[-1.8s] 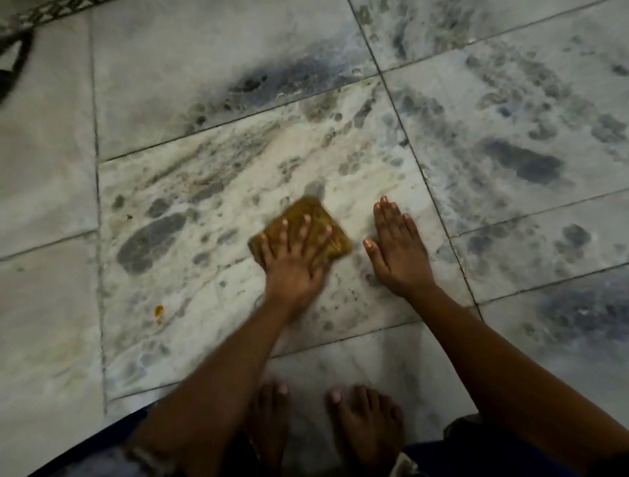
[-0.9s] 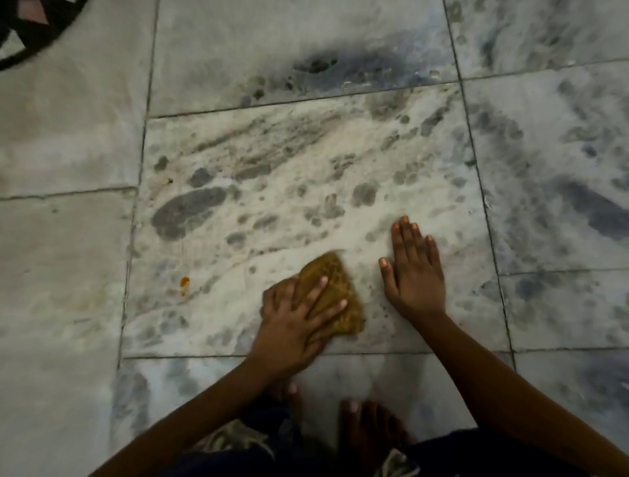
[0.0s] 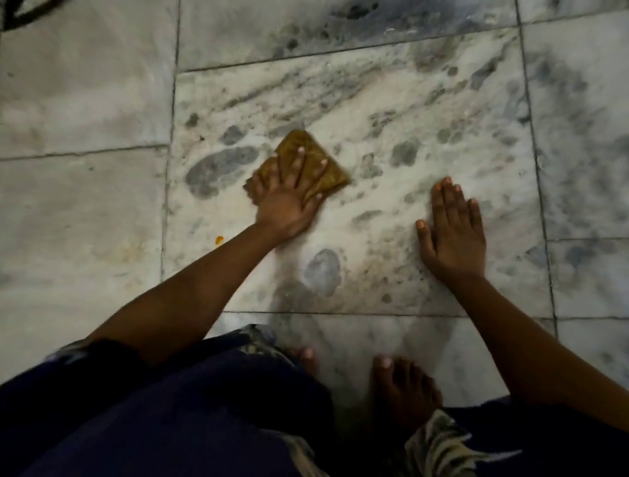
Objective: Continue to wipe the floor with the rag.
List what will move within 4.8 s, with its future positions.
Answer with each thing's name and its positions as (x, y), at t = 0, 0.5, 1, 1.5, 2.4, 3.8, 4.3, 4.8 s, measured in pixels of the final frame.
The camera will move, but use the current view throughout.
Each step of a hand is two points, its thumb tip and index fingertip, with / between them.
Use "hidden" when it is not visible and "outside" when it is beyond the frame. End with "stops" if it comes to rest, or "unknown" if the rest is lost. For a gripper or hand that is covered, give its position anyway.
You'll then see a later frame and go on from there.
mustard-brown patterned rag: (296, 173) (270, 208) (246, 244) (245, 257) (224, 198) (226, 110) (257, 240) (308, 192)
left hand: (322, 191)/(319, 156) (288, 230)/(292, 198) (268, 269)/(272, 236) (268, 283)/(272, 249) (257, 217)/(247, 183) (248, 121)/(242, 92) (274, 269)/(289, 240) (336, 226)/(348, 191)
right hand: (420, 219)/(438, 185) (368, 231)/(379, 199) (336, 229)/(347, 195) (336, 229)/(347, 195) (335, 222)/(346, 188) (334, 191)/(347, 157) (350, 202)/(364, 169) (372, 225)/(383, 190)

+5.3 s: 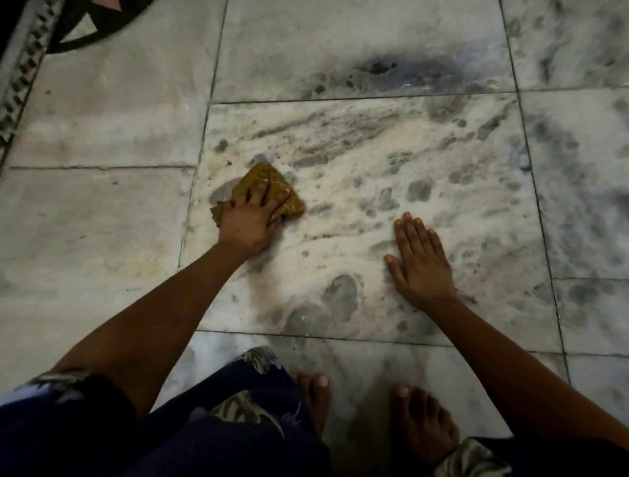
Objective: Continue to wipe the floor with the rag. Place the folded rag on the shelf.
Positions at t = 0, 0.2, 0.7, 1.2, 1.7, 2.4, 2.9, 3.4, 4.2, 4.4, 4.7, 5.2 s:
mustard-brown patterned rag: (258, 200) (278, 233) (335, 255) (315, 189) (311, 82) hidden hidden hidden hidden hidden hidden hidden
left hand: (282, 215)/(285, 187) (296, 254)/(302, 231) (321, 233)/(340, 240) (301, 165)/(326, 175) (290, 44)/(325, 74) unknown
right hand: (388, 254)/(400, 224) (389, 253)/(400, 218) (395, 238)/(407, 204) (384, 190)/(395, 163) (402, 43)/(410, 33) unknown

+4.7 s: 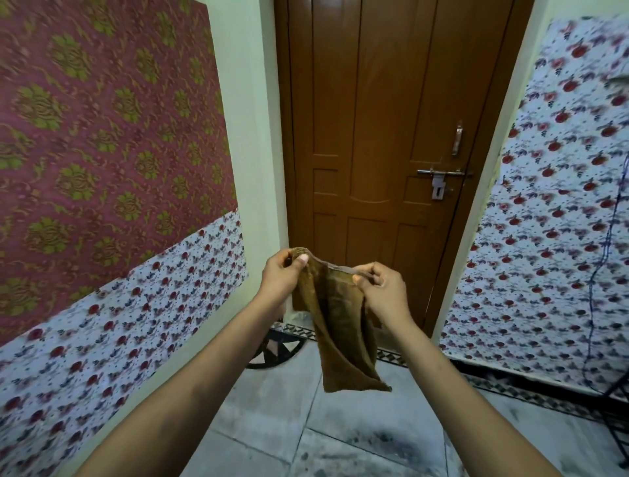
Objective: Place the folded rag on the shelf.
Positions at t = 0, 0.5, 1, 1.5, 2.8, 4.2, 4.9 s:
mustard-brown patterned rag: (341, 320) (305, 325) (322, 340) (311, 322) (264, 292) (304, 340) (306, 325)
left hand: (304, 253)/(310, 255) (288, 243)/(291, 244) (315, 267)/(322, 259) (317, 254)/(322, 249) (246, 202)/(257, 205) (305, 237)/(309, 234) (312, 239)/(319, 241)
right hand: (355, 276)/(349, 272) (357, 264)/(352, 264) (330, 272)/(324, 268) (357, 241)/(346, 244) (302, 286)/(302, 281) (321, 240)/(310, 238) (307, 252)/(313, 247)

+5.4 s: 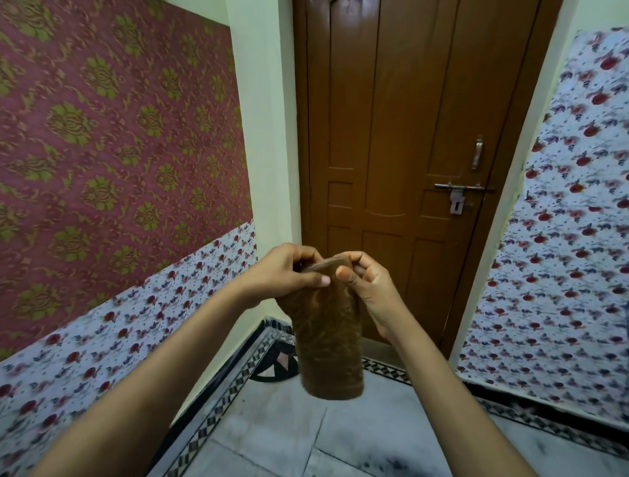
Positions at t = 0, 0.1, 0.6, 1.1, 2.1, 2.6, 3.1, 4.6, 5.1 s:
mustard-brown patterned rag: (326, 329) (317, 317) (303, 275) (313, 328) (323, 362) (330, 371) (361, 413) outside outside
left hand: (331, 276)/(326, 277) (337, 262)/(334, 261) (290, 194)/(288, 199) (272, 268)/(267, 271) (314, 339)/(320, 338) (306, 351)/(309, 349) (342, 388)/(343, 385) outside outside
right hand: (333, 270)/(331, 261) (327, 292)/(325, 274) (340, 331)/(329, 323) (360, 324)/(357, 324) (357, 319)/(354, 324) (337, 356)/(342, 352) (373, 410)/(375, 403) outside outside

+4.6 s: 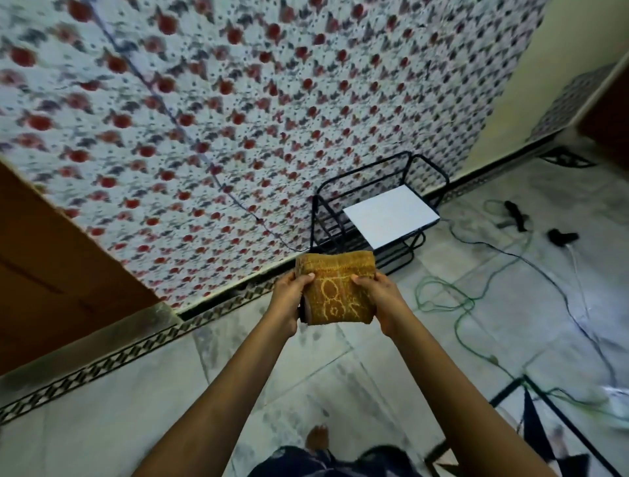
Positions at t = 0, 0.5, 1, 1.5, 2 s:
mustard-brown patterned rag: (336, 288) (402, 210) (413, 170) (391, 193) (386, 208)
left hand: (314, 273)/(311, 267) (390, 199)/(379, 199) (399, 166)/(396, 163) (380, 189)/(378, 189) (377, 209)/(375, 207)
right hand: (351, 276)/(355, 269) (413, 198)/(412, 198) (422, 159)/(420, 160) (398, 186)/(396, 187) (395, 201)/(391, 201)

